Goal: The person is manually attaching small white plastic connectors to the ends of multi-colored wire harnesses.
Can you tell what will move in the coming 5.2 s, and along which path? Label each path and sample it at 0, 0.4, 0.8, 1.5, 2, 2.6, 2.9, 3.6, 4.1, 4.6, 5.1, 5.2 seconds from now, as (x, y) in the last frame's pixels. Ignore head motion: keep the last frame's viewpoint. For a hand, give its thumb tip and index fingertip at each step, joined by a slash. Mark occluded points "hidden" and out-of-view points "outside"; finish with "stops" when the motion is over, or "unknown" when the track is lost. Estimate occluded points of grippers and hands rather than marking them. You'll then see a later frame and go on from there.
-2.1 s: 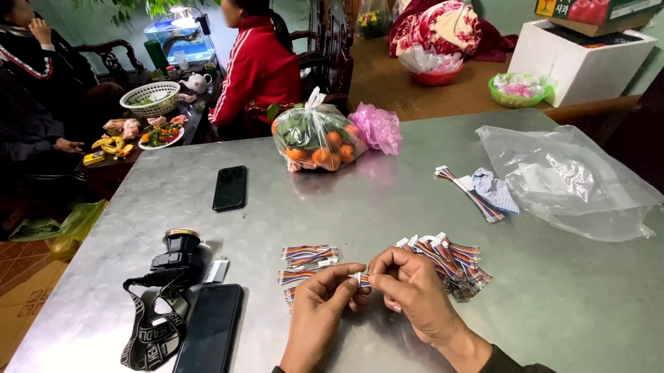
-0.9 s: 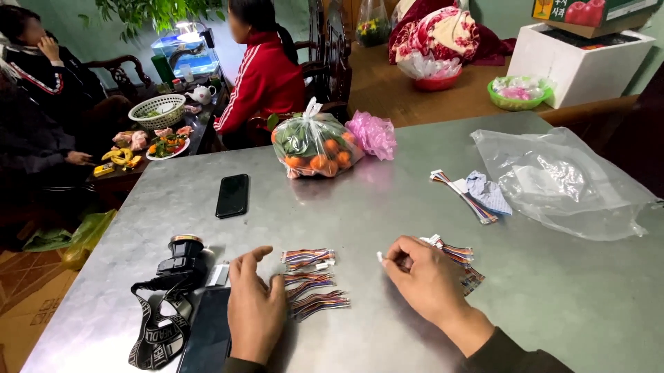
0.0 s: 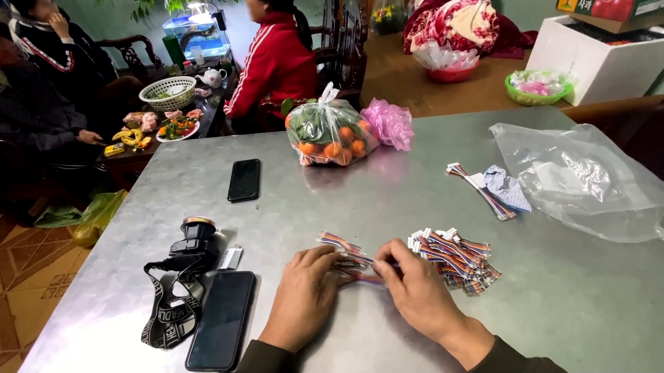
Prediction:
multi-colored wire harness: (361, 277) (377, 253) (372, 263) (349, 263) (385, 259) (393, 250) (402, 245) (387, 255) (391, 255) (389, 256) (384, 258) (384, 259)
multi-colored wire harness: (348, 275) (348, 275) (348, 275) (348, 275) (348, 275) (348, 275) (380, 288) (368, 304) (376, 295) stops
multi-colored wire harness: (340, 243) (344, 242) (344, 242) (344, 242) (344, 242) (344, 242) (344, 241) (352, 249) stops
left hand: (334, 276)/(345, 257) (324, 279)/(340, 271) (326, 264)/(333, 251) (331, 256)/(331, 252) (356, 267)/(364, 285) (332, 274)/(349, 268) (363, 281)/(367, 270) (348, 283)/(360, 278) (360, 281)/(363, 281) (348, 266)/(348, 269) (353, 260)/(355, 254) (352, 261)/(356, 253)
right hand: (380, 264)/(381, 268) (381, 263)/(383, 258) (377, 266)/(376, 267) (367, 275)/(369, 275) (382, 251)/(380, 257) (393, 260)/(397, 263) (395, 253)/(400, 258) (379, 262)/(388, 266) (377, 260)/(387, 266) (376, 265)/(382, 268) (376, 270)/(374, 272) (375, 271)/(373, 271)

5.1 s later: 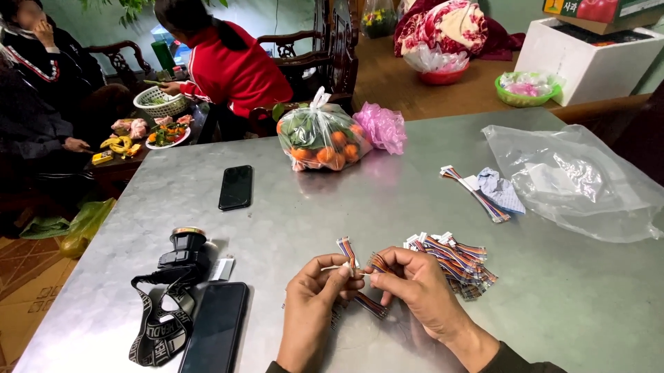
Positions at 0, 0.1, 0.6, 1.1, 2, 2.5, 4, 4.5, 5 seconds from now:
multi-colored wire harness: (379, 265) (379, 266) (379, 273) (374, 279) (379, 271) stops
small white plastic connector: (345, 267) (350, 268) (354, 272) (356, 276) (359, 277) stops
left hand: (348, 268)/(349, 261) (346, 269)/(350, 261) (350, 274)/(357, 260) (347, 275)/(355, 268) (364, 285)/(364, 265) (363, 284)/(364, 265) (363, 282)/(363, 264) (361, 283)/(364, 266) (362, 277)/(363, 276)

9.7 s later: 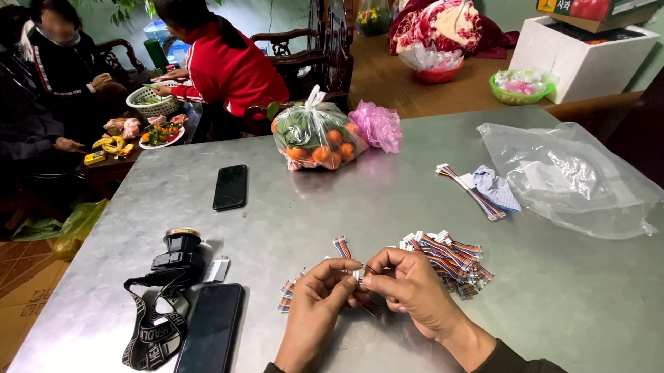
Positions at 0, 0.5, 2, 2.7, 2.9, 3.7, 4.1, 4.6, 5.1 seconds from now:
multi-colored wire harness: (369, 273) (370, 276) (368, 275) (367, 277) (367, 277) (368, 280) (367, 280) (366, 279) (395, 265)
small white plastic connector: (358, 275) (361, 277) (357, 276) (358, 277) (358, 277) (357, 279) (359, 279) (358, 278) (379, 262)
left hand: (355, 277)/(361, 268) (358, 274)/(363, 278) (354, 277)/(361, 270) (356, 276)/(363, 267) (356, 277)/(363, 268) (355, 278)/(364, 272) (356, 279)/(365, 270) (354, 277)/(366, 271) (311, 262)/(305, 306)
right hand: (364, 280)/(371, 281) (367, 279)/(372, 278) (365, 277)/(374, 278) (367, 278)/(375, 280) (366, 277)/(375, 280) (370, 272)/(375, 275) (372, 279)/(377, 282) (364, 277)/(372, 280) (387, 267)/(392, 272)

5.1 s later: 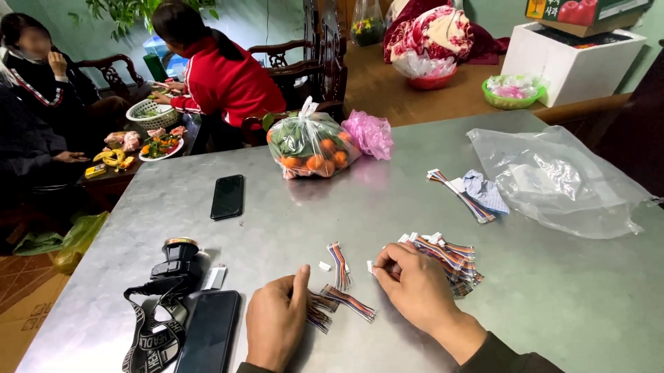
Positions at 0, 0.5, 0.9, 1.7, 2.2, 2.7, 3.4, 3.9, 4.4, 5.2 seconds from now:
multi-colored wire harness: (386, 269) (394, 249) stops
multi-colored wire harness: (349, 301) (339, 295) (347, 283) (358, 273) (345, 264) (373, 268) (366, 265) (364, 267) (365, 265) (358, 272)
small white plastic connector: (370, 266) (392, 243) stops
small white plastic connector: (325, 266) (325, 266) (325, 266) (325, 266) (325, 266) hidden hidden (341, 277) (335, 276) (345, 276)
left hand: (304, 268)/(299, 312) (313, 290)/(322, 289) (337, 284)/(339, 279) (361, 295)/(359, 305) (344, 279)/(351, 290) (323, 282)/(329, 260) (319, 283)/(320, 287) (337, 282)/(343, 274) (340, 276)/(341, 271) (344, 282)/(351, 264)
right hand: (379, 271)/(384, 276) (358, 295)/(366, 299) (362, 271)/(362, 275) (355, 278)/(366, 288) (366, 261)/(371, 273) (365, 261)/(368, 271) (362, 277)/(365, 280) (358, 278)/(356, 277) (363, 278)/(357, 275) (356, 286)/(360, 290)

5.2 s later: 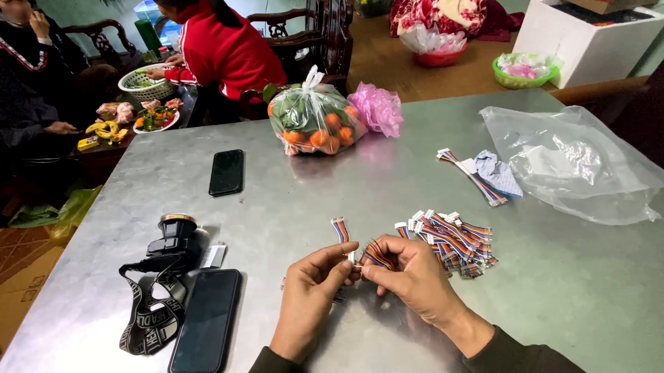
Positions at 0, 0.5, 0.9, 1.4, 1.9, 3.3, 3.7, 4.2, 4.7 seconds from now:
left hand: (350, 264)/(357, 245) (349, 266)/(355, 256) (355, 262)/(359, 264) (353, 266)/(358, 250) (347, 266)/(356, 254) (355, 267)/(360, 248) (357, 269)/(360, 252) (355, 259)/(359, 260) (355, 267)/(358, 249)

